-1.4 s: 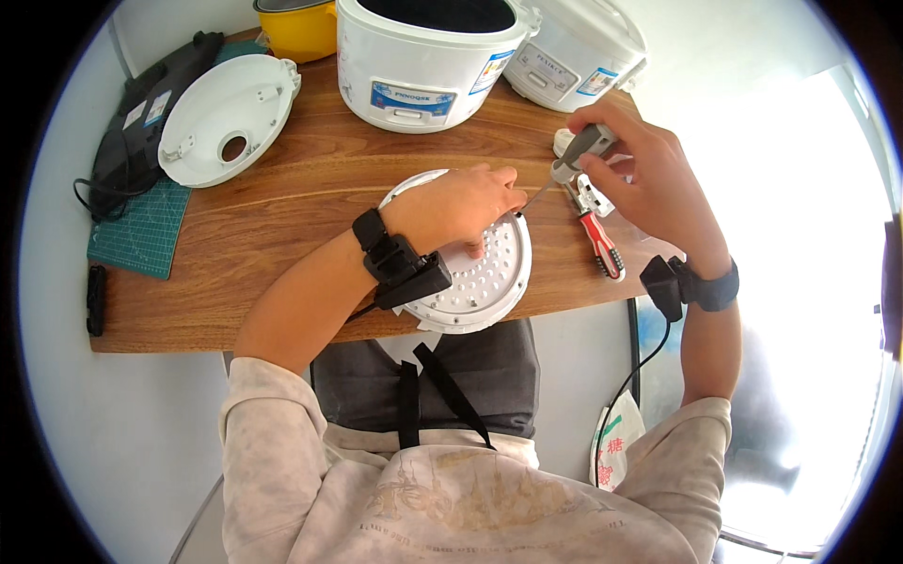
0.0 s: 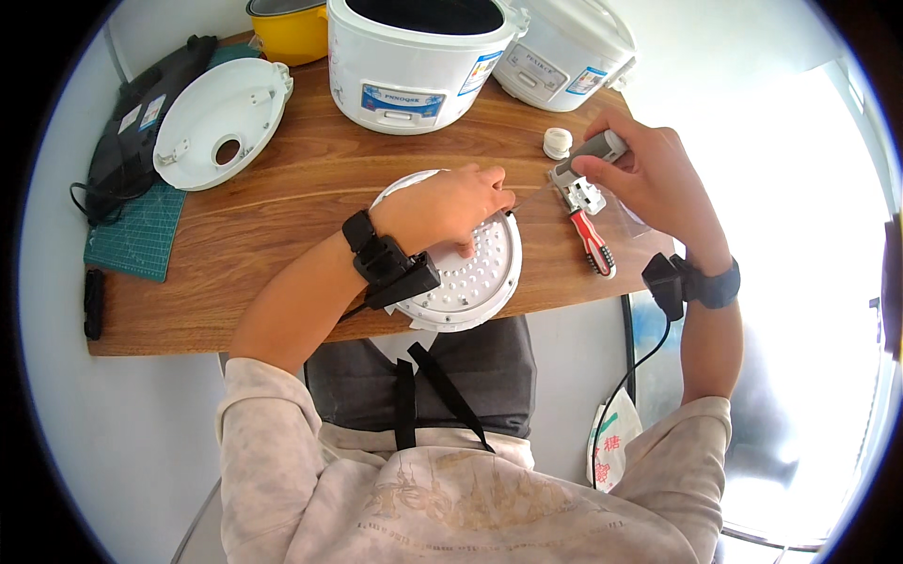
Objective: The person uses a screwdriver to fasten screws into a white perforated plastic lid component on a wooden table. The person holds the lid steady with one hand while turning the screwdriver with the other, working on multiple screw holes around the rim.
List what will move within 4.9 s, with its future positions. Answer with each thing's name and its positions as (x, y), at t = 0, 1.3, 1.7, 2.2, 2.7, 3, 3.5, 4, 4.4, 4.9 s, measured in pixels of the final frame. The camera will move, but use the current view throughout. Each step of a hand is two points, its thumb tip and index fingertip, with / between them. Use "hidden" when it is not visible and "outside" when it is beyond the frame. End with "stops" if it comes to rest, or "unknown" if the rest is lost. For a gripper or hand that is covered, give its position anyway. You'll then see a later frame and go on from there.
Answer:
gray-handled screwdriver: (578, 162) (571, 167) (572, 157) (572, 168) (571, 172) (575, 185) (636, 272) (606, 317) (592, 344) (542, 374)
left hand: (458, 254)/(503, 210) (460, 249)/(495, 203) (458, 255)/(495, 208) (457, 255)/(493, 207) (456, 255)/(492, 207) (457, 253)/(494, 204) (454, 244)/(480, 215) (453, 307)/(456, 302) (438, 362)/(437, 354) (412, 403)/(411, 392)
right hand: (582, 164)/(592, 142) (556, 163)/(584, 148) (559, 150)/(579, 124) (574, 176)/(584, 146) (552, 168)/(589, 155) (559, 185)/(591, 166) (645, 266)/(657, 266) (620, 313)/(633, 311) (612, 339)/(620, 333) (567, 371)/(573, 347)

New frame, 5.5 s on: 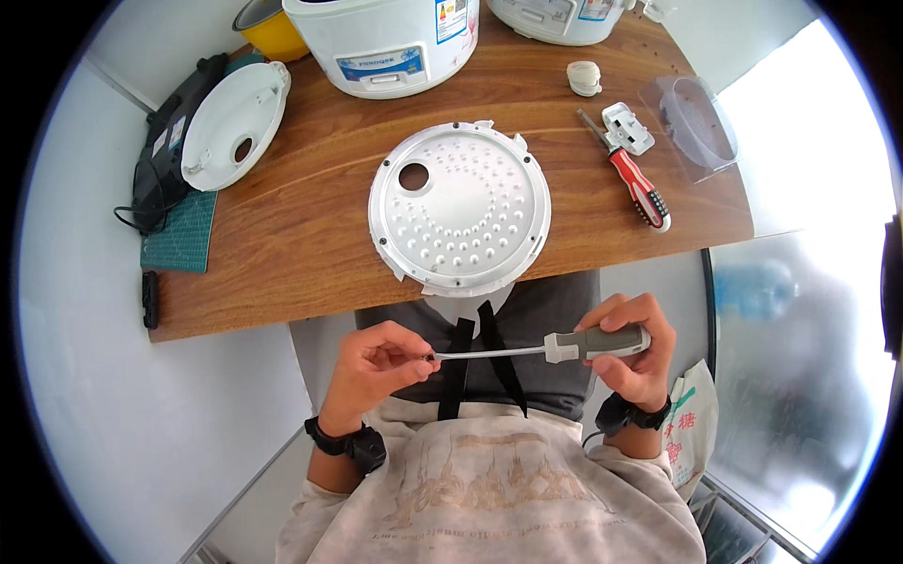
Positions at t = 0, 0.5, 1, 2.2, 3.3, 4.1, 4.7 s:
gray-handled screwdriver: (563, 347) (564, 340) (571, 338) (582, 342) (629, 311) (664, 239) (637, 211)
small black screw: (429, 357) (430, 347) (430, 341) (432, 323) (466, 278) (548, 245) (531, 239)
left hand: (425, 366)/(420, 354) (427, 348)/(424, 343) (423, 345)/(431, 333) (428, 328)/(429, 315) (468, 294)/(471, 259) (491, 259)/(546, 197) (488, 269)/(544, 207)
right hand: (591, 363)/(607, 327) (590, 361)/(609, 330) (600, 358)/(619, 326) (599, 366)/(635, 335) (676, 345)/(687, 296) (692, 239)/(709, 203) (671, 196)/(680, 171)

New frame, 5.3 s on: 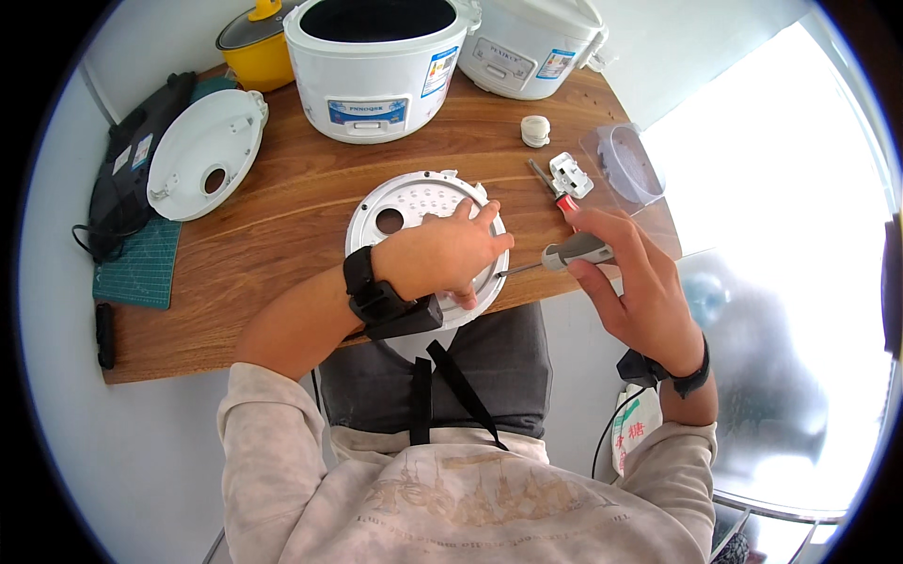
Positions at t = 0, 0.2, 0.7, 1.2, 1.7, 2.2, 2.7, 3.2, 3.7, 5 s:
right hand: (578, 265)/(578, 218) (594, 255)/(576, 204) (575, 262)/(592, 231) (564, 260)/(569, 225) (561, 252)/(588, 212) (563, 256)/(584, 222) (556, 256)/(566, 208) (578, 245)/(595, 219) (571, 273)/(579, 228) (565, 262)/(570, 225)

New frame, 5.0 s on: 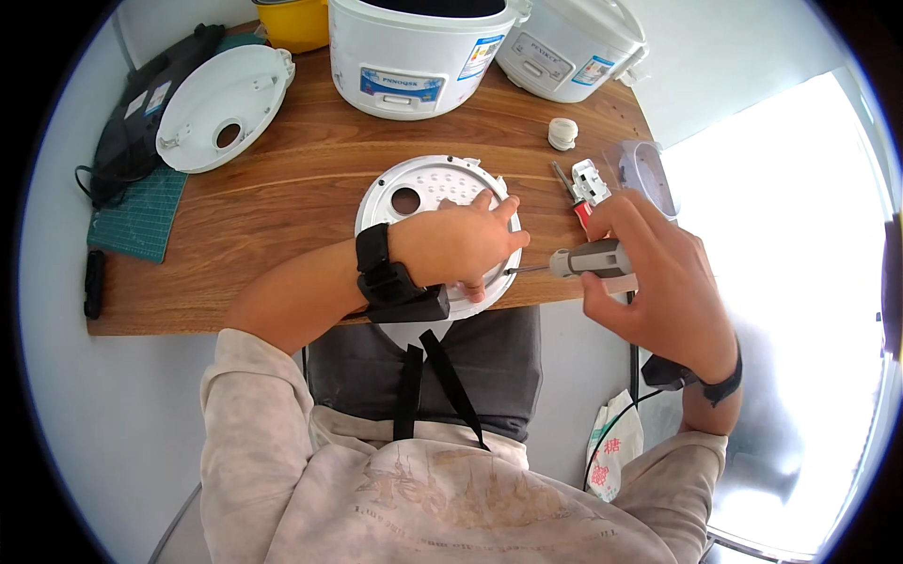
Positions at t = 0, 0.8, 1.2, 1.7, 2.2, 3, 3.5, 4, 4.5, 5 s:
gray-handled screwdriver: (569, 262) (583, 232) (577, 246) (573, 251) (587, 247) (572, 245) (570, 245) (576, 251) (586, 270) (607, 276)
left hand: (466, 294)/(508, 243) (463, 301)/(521, 269) (461, 300)/(518, 269) (462, 301)/(516, 269) (462, 299)/(517, 269) (464, 302)/(517, 271) (469, 299)/(518, 269) (466, 297)/(516, 266) (462, 295)/(523, 248) (376, 250)/(378, 236)
right hand: (587, 268)/(599, 232) (605, 232)/(611, 202) (598, 254)/(604, 224) (575, 254)/(604, 230) (605, 251)/(614, 223) (589, 258)/(587, 220) (581, 264)/(586, 229) (578, 259)/(599, 232) (580, 276)/(607, 251) (610, 279)/(635, 263)

